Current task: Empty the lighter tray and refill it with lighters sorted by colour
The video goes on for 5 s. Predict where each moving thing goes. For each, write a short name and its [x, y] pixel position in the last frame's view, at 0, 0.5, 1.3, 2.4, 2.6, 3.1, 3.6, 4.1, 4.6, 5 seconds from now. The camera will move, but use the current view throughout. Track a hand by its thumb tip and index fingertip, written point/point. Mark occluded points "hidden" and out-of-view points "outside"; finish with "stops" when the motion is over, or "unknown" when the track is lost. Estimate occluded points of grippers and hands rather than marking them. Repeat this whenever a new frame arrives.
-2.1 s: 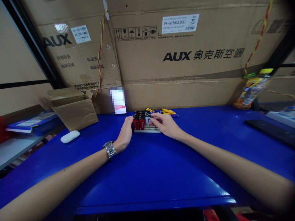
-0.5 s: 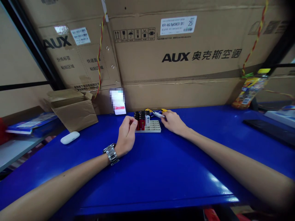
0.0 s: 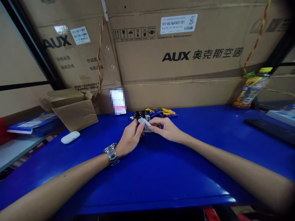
white lighter: [145, 123] [141, 127] [134, 129] [137, 129] [139, 131] [144, 131] [152, 122] [149, 122] [148, 122] [148, 118]
left hand: [144, 123]/[144, 128] [142, 122]/[141, 126] [137, 120]/[134, 134] [139, 119]/[139, 134] [142, 122]/[141, 128] [144, 122]/[143, 131] [131, 119]/[129, 121] [131, 119]/[133, 120] stops
right hand: [149, 127]/[146, 128] [150, 128]/[148, 131] [151, 131]/[147, 132] [150, 131]/[146, 131] [150, 129]/[144, 121] [150, 128]/[147, 125] [153, 119]/[154, 115] [152, 119]/[150, 116] stops

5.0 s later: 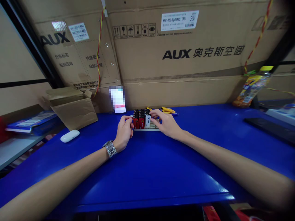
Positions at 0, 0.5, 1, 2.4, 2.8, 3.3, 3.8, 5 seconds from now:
lighter tray: [147, 128] [147, 128] [152, 129] [152, 121] [150, 121] stops
white lighter: hidden [131, 116] [134, 116] [147, 123] [142, 126] [144, 127] [145, 128] [146, 120]
left hand: [132, 118]/[132, 119] [127, 115]/[127, 116] [134, 118]/[133, 117] [155, 122]/[153, 126] [154, 122]/[145, 134] [154, 130]/[145, 134] [158, 132]/[145, 135] [131, 110]/[134, 109]
right hand: [151, 119]/[149, 115] [150, 128]/[150, 113] [157, 134]/[153, 115] [153, 124]/[152, 117] [154, 125]/[152, 118] [154, 126]/[151, 119] [154, 126]/[151, 118] [152, 116]/[149, 116]

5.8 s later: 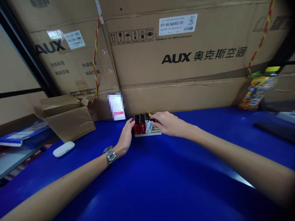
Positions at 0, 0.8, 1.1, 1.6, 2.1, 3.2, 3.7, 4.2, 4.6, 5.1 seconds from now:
lighter tray: [148, 132] [147, 131] [147, 131] [147, 131] [147, 132] [151, 134] [158, 137] [158, 137] [157, 137] [152, 138]
white lighter: [149, 126] [152, 134] stops
blue lighter: hidden [165, 119] [169, 120] [170, 120] [169, 123] [159, 119] [161, 121] [160, 122] [158, 124] [158, 124]
left hand: [134, 120]/[138, 117] [133, 120]/[138, 116] [133, 120]/[136, 116] [134, 120]/[137, 117] [134, 120]/[137, 117] [143, 126]/[142, 118] [147, 131]/[147, 119] [145, 129]/[146, 118] [144, 129]/[145, 121] [138, 129]/[140, 122]
right hand: [152, 123]/[151, 122] [168, 119]/[164, 119] [174, 124]/[171, 121] [171, 118]/[170, 120] [160, 121]/[167, 128] [163, 117]/[166, 117] [161, 121]/[163, 121] [162, 122]/[164, 126] [171, 120]/[166, 115] [167, 123]/[168, 121]

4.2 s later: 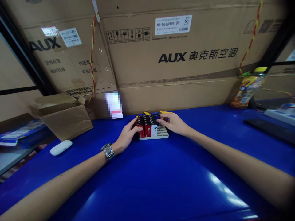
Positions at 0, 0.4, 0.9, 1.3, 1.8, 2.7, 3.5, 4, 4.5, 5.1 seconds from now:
blue lighter: hidden hidden [164, 120] [166, 121] [168, 117] [169, 117] [162, 121] [154, 122] stops
left hand: [142, 126]/[142, 116] [140, 126]/[141, 118] [134, 126]/[137, 119] stops
right hand: [158, 119]/[159, 123] [166, 117]/[162, 113] [162, 120]/[164, 119] [167, 124]/[168, 124] [166, 121]/[165, 117] [162, 119]/[167, 121] [157, 119]/[161, 120] [156, 119]/[156, 123] [159, 120]/[156, 120] [163, 123]/[164, 123]

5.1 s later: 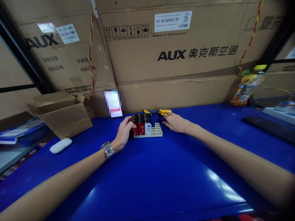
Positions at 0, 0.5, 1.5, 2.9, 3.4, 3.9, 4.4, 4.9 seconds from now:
lighter tray: [147, 132] [147, 132] [148, 132] [148, 132] [148, 133] [148, 133] [151, 134] [160, 129]
blue lighter: [164, 120] [169, 117] [168, 116] [154, 120] [154, 122] [153, 123] [151, 117] [151, 117]
left hand: [134, 124]/[137, 117] [134, 124]/[137, 117] [134, 124]/[137, 118] [135, 124]/[137, 117] [135, 125]/[137, 117] [134, 129]/[137, 117] [133, 132]/[140, 117] [131, 122]/[134, 117]
right hand: [163, 121]/[163, 121] [163, 111]/[167, 119] [163, 117]/[166, 121] [154, 121]/[153, 114] [157, 117]/[155, 116] [157, 121]/[153, 119] [155, 131]/[153, 109] [169, 134]/[161, 107]

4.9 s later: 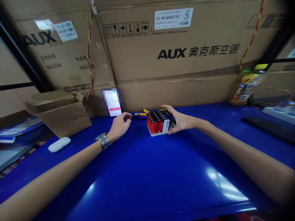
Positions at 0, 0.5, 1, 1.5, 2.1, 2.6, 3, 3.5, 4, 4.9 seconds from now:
lighter tray: [159, 129] [163, 127] [160, 125] [145, 124] stops
blue lighter: hidden hidden [136, 129] [153, 137] [153, 137] [157, 120] [167, 116] [166, 117] [165, 118] [156, 114]
blue lighter: hidden hidden [134, 133] [149, 132] [144, 131] stops
left hand: [130, 121]/[134, 116] [147, 124]/[147, 121] [132, 137]/[132, 138] [146, 140]/[148, 139] [129, 128]/[130, 122] [130, 130]/[130, 120] [130, 130]/[131, 124] [130, 130]/[132, 125] [130, 130]/[132, 125] [132, 129]/[134, 126]
right hand: [169, 134]/[161, 106] [171, 131]/[162, 109] [166, 130]/[163, 105] [157, 120]/[155, 109] [150, 141]/[150, 137] [155, 114]/[157, 122] [157, 117]/[164, 121] [157, 118]/[165, 122] [157, 120]/[165, 124] [158, 112]/[157, 111]

